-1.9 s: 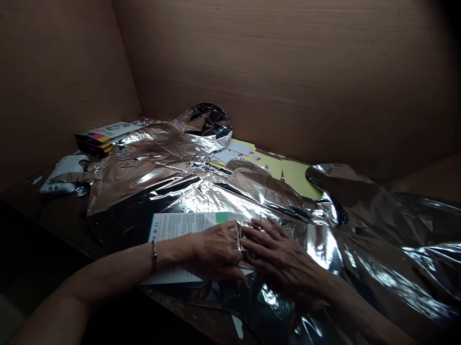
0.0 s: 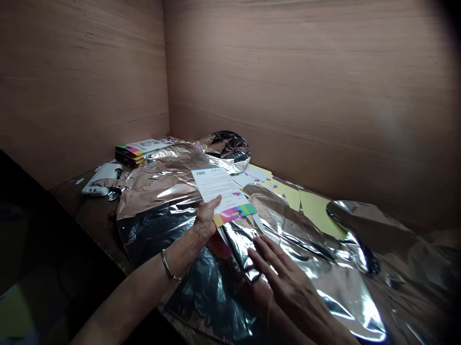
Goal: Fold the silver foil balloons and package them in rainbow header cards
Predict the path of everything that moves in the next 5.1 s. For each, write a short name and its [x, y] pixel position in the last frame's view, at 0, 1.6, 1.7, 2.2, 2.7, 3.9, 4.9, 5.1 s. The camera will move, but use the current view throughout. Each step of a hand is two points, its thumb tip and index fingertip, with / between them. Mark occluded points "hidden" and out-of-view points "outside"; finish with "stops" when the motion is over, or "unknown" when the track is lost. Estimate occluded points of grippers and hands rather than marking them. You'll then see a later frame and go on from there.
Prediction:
rainbow balloon package: hidden [233, 202] [236, 204] [251, 223] [246, 253] [236, 276] [235, 270] [234, 270]
right hand: [267, 272]/[250, 252] [234, 215]/[237, 218] [236, 220]/[240, 222] [251, 244]/[250, 247] [265, 318]/[249, 281] outside/[242, 316] [261, 322]/[253, 304] [258, 321]/[248, 309]

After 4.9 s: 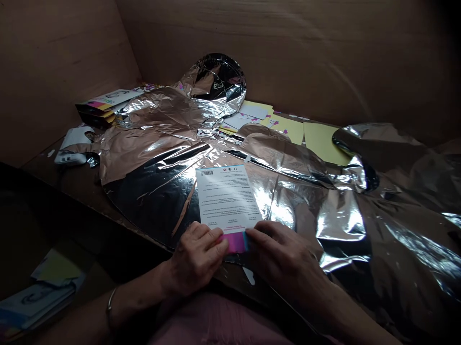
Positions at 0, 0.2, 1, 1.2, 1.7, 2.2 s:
rainbow balloon package: [228, 208] [228, 208] [227, 207] [217, 234] [233, 194] [217, 241]
left hand: [225, 249]/[232, 244] [228, 253]/[227, 249] [237, 287]/[226, 241] [210, 287]/[220, 272] [284, 143]/[290, 161] [277, 153]/[260, 168]
right hand: [254, 244]/[246, 232] [251, 243]/[242, 236] [249, 237]/[248, 238] [245, 282]/[243, 265] [332, 145]/[300, 157] [281, 172]/[266, 169]

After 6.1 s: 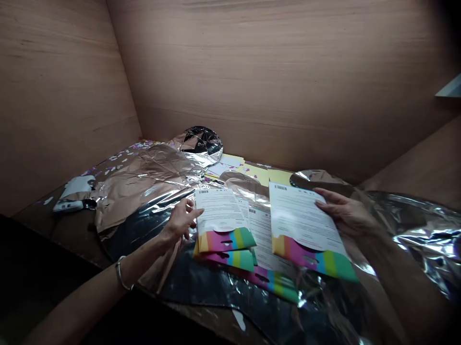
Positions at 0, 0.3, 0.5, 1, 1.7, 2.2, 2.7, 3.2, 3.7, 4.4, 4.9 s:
rainbow balloon package: [306, 230] [309, 245] stops
rainbow balloon package: [222, 218] [223, 219] [232, 202] [250, 198] [250, 194] stops
rainbow balloon package: [225, 259] [225, 259] [225, 259] [225, 259] [199, 224] [195, 230] [198, 222] [197, 225] [196, 217] [194, 192] [194, 192]
yellow sticker sheet: [281, 177] [281, 177] [281, 177] [281, 177] [281, 177] [281, 177] [281, 177] [280, 173] [275, 181] [262, 204] [298, 250]
left hand: [203, 208]/[196, 207] [208, 208]/[202, 205] [216, 192]/[211, 189] [224, 193]/[214, 189] [190, 211]/[179, 209] [183, 192]/[178, 197] [185, 189]/[183, 194] [186, 191]/[184, 198] [184, 190]/[183, 196] [241, 174]/[234, 162] [216, 225]/[224, 221]
right hand: [314, 202]/[312, 192] [318, 219]/[317, 217] [293, 215]/[289, 210] [292, 224]/[291, 225] [256, 221]/[250, 211] [266, 201]/[262, 192] [274, 187]/[280, 188] [272, 183]/[277, 184] unknown

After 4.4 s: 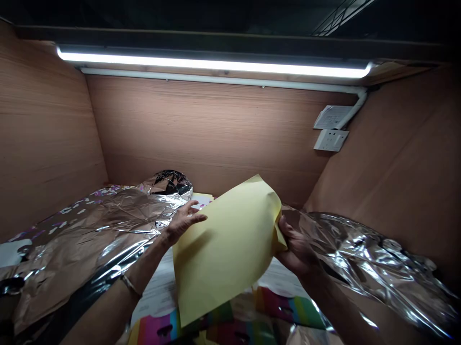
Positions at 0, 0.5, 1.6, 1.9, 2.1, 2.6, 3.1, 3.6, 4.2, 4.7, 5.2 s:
yellow sticker sheet: [225, 247] [250, 294] [202, 301] [200, 302] [197, 295] stops
left hand: [206, 218]/[202, 206] [177, 283]/[188, 276] outside/[180, 339] outside outside/[250, 312] unknown
right hand: [278, 215]/[268, 218] [285, 266]/[274, 255] [268, 315]/[252, 304] [262, 340]/[250, 333] [263, 342]/[250, 337] outside outside outside outside outside [285, 311]/[285, 307]

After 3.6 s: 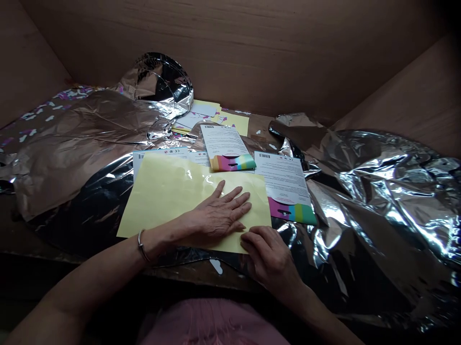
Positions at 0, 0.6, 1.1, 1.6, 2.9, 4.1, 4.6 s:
left hand: [245, 225]/[253, 207] [246, 226]/[253, 206] [245, 225]/[253, 206] [245, 224]/[255, 206] [246, 225]/[253, 205] [217, 190]/[230, 180] [223, 205]/[232, 191]
right hand: [248, 241]/[242, 240] [249, 242]/[243, 246] [250, 240]/[241, 238] [288, 214]/[287, 211] [277, 197]/[284, 203] [242, 203]/[236, 201] [235, 213]/[230, 217]

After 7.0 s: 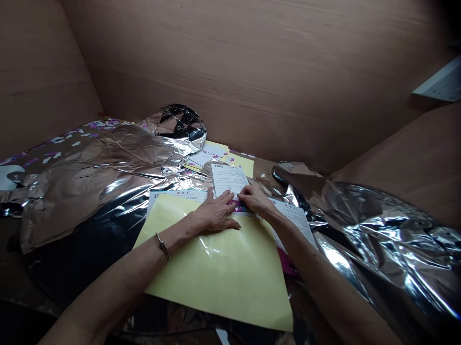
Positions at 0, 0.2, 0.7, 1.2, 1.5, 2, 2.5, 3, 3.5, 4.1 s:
right hand: [237, 195]/[241, 199] [238, 195]/[240, 199] [239, 197]/[240, 197] [236, 198]/[245, 197] [258, 213]/[255, 213] [249, 284]/[240, 286] [246, 283]/[239, 287] [245, 284]/[239, 288] [246, 281]/[243, 290] [268, 266]/[271, 276]

